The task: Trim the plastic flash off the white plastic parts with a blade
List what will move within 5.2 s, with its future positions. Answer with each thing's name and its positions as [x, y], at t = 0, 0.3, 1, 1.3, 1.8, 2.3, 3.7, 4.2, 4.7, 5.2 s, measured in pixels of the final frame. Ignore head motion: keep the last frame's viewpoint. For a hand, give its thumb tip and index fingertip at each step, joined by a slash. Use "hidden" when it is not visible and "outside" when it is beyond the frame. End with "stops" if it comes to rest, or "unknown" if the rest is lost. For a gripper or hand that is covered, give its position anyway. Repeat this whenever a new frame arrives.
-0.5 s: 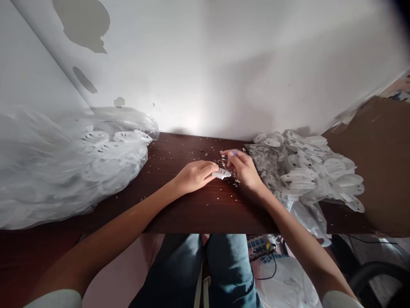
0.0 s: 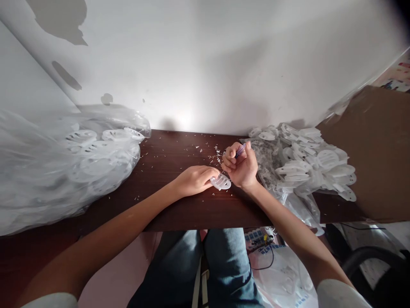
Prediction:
white oval slotted plastic part: [220, 181] [221, 182] [220, 183] [221, 184] [211, 161] [201, 149] [195, 148] [197, 151] [202, 152] [208, 163]
purple-handled trimming blade: [239, 152] [235, 153] [235, 156] [234, 158] [243, 147] [213, 159] [220, 156] [222, 155] [227, 149] [221, 156]
left hand: [215, 181]/[218, 179] [214, 181]/[218, 180] [212, 181]/[218, 183] [213, 180]/[219, 184] [213, 168]/[207, 163] [204, 154]/[197, 148] [200, 150]/[197, 147] [202, 157]/[194, 149] [196, 158]/[202, 159] [210, 175]/[212, 148]
right hand: [247, 139]/[234, 158] [243, 141]/[231, 158] [241, 143]/[232, 162] [239, 146]/[232, 163] [249, 139]/[237, 152] [210, 161]/[209, 162] [218, 157]/[220, 156] [220, 155]/[220, 153] [224, 149]/[227, 158] [216, 157]/[219, 165]

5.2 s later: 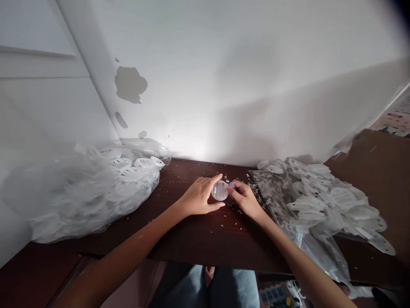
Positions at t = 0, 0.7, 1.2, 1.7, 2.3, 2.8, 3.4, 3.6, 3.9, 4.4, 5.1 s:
white oval slotted plastic part: hidden hidden hidden [237, 168] [216, 179] [227, 187] [225, 188] [226, 188] [226, 190] [227, 186] [223, 185]
purple-handled trimming blade: [233, 185] [243, 178] [249, 177] [255, 176] [249, 183] [242, 182] [237, 187] [237, 187] [240, 184] [239, 183] [233, 187]
left hand: [222, 202]/[224, 177] [139, 160]/[118, 158] [226, 187]/[227, 176] [223, 184]/[221, 168] [214, 176]/[216, 171] [225, 186]/[227, 179] [225, 187]/[226, 180] [225, 191]/[227, 180] [223, 191]/[228, 182] [219, 179]/[226, 180] [222, 183]/[222, 187]
right hand: [228, 186]/[231, 194] [238, 176]/[239, 177] [278, 170]/[274, 167] [247, 170]/[246, 169] [247, 182]/[246, 185] [234, 179]/[233, 177] [231, 185]/[228, 183] [232, 186]/[229, 184] [228, 187]/[230, 187] [230, 181]/[231, 183] [225, 188]/[226, 184]

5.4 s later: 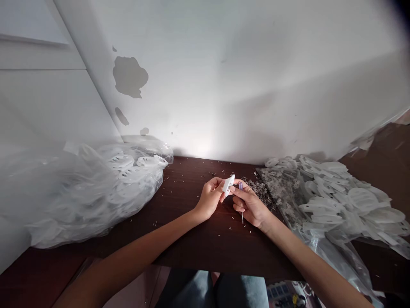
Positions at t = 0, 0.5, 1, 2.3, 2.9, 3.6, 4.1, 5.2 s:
white oval slotted plastic part: [228, 185] [228, 183] [228, 183] [222, 182] [221, 182] [222, 181] [237, 201] [241, 207]
purple-handled trimming blade: [241, 188] [244, 187] [242, 188] [237, 186] [237, 188] [243, 184] [263, 176] [269, 183]
left hand: [228, 182]/[225, 189] [217, 170]/[219, 175] [230, 187]/[227, 186] [227, 184]/[225, 174] [227, 185]/[225, 175] [226, 181]/[223, 173] [235, 204]/[242, 206] [241, 210]/[247, 209]
right hand: [231, 188]/[232, 185] [233, 187]/[233, 183] [232, 187]/[233, 184] [234, 188]/[232, 189] [233, 189]/[230, 187] [234, 186]/[236, 187] [268, 168]/[260, 173] [275, 171]/[269, 191]

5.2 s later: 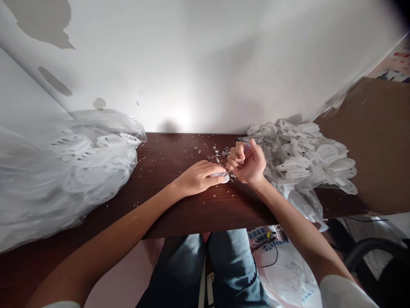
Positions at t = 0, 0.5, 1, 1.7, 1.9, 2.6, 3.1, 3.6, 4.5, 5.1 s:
white oval slotted plastic part: [221, 177] [222, 177] [219, 173] [202, 156] [201, 156] [202, 158] [199, 154] [198, 154] [217, 168] [217, 168]
purple-handled trimming blade: [246, 150] [245, 151] [250, 146] [217, 159] [217, 159] [212, 157] [241, 143] [232, 154] [226, 150] [224, 155]
left hand: [221, 180]/[227, 178] [220, 180]/[226, 180] [217, 174]/[222, 170] [208, 158]/[199, 148] [208, 158]/[199, 149] [208, 159]/[202, 153] [206, 151]/[199, 148] [206, 154]/[199, 148] [211, 173]/[213, 167] [211, 172]/[212, 165]
right hand: [252, 136]/[247, 157] [251, 137]/[245, 161] [260, 134]/[248, 153] [215, 161]/[213, 159] [214, 161]/[211, 160] [214, 162]/[213, 163] [237, 140]/[233, 142] [227, 157]/[228, 158] [220, 155]/[224, 155] [218, 162]/[217, 162]

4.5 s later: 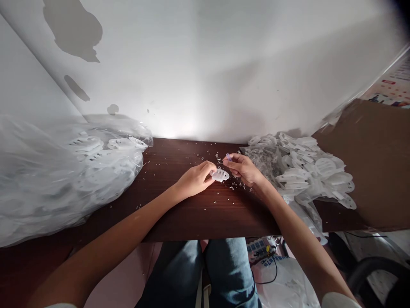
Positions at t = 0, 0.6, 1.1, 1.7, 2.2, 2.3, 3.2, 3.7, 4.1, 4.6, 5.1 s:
white oval slotted plastic part: [220, 175] [220, 175] [220, 175] [221, 176] [221, 178] [221, 178] [220, 177] [219, 179] [207, 157] stops
purple-handled trimming blade: [229, 158] [227, 163] [225, 164] [226, 165] [224, 168] [224, 168] [228, 165] [227, 166] [223, 166] [220, 164] [219, 166]
left hand: [214, 180]/[216, 174] [214, 178]/[215, 172] [214, 178]/[215, 174] [214, 179]/[215, 175] [215, 178]/[217, 176] [215, 178]/[217, 178] [215, 178]/[218, 175] [213, 180]/[220, 178] [212, 165]/[206, 156] stops
right hand: [224, 162]/[227, 163] [221, 169]/[220, 169] [219, 169]/[218, 168] [220, 169]/[219, 170] [219, 172]/[221, 175] [219, 173]/[221, 174] [219, 169]/[221, 172] [218, 170]/[219, 173] [224, 160]/[218, 165] [218, 167]/[215, 164] [218, 169]/[214, 166]

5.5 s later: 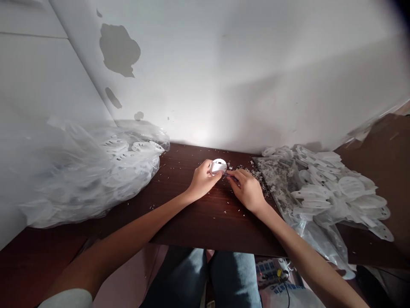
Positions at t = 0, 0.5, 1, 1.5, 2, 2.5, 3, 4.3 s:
white oval slotted plastic part: [218, 167] [218, 168] [216, 166] [217, 167] [225, 172] [223, 169] [184, 150] hidden
purple-handled trimming blade: [229, 175] [228, 174] [233, 169] [241, 170] [238, 171] [238, 170] [245, 168] [236, 168]
left hand: [223, 172]/[217, 170] [224, 172]/[218, 172] [222, 167]/[216, 166] [222, 172]/[217, 166] [220, 176]/[228, 171] [225, 179]/[227, 158] [187, 160]/[187, 139] [310, 165]/[312, 167]
right hand: [230, 178]/[226, 174] [229, 178]/[225, 174] [233, 172]/[230, 167] [237, 170]/[234, 170] [231, 173]/[235, 181] [233, 171]/[234, 180] [241, 165]/[237, 170] [236, 169]/[238, 173]

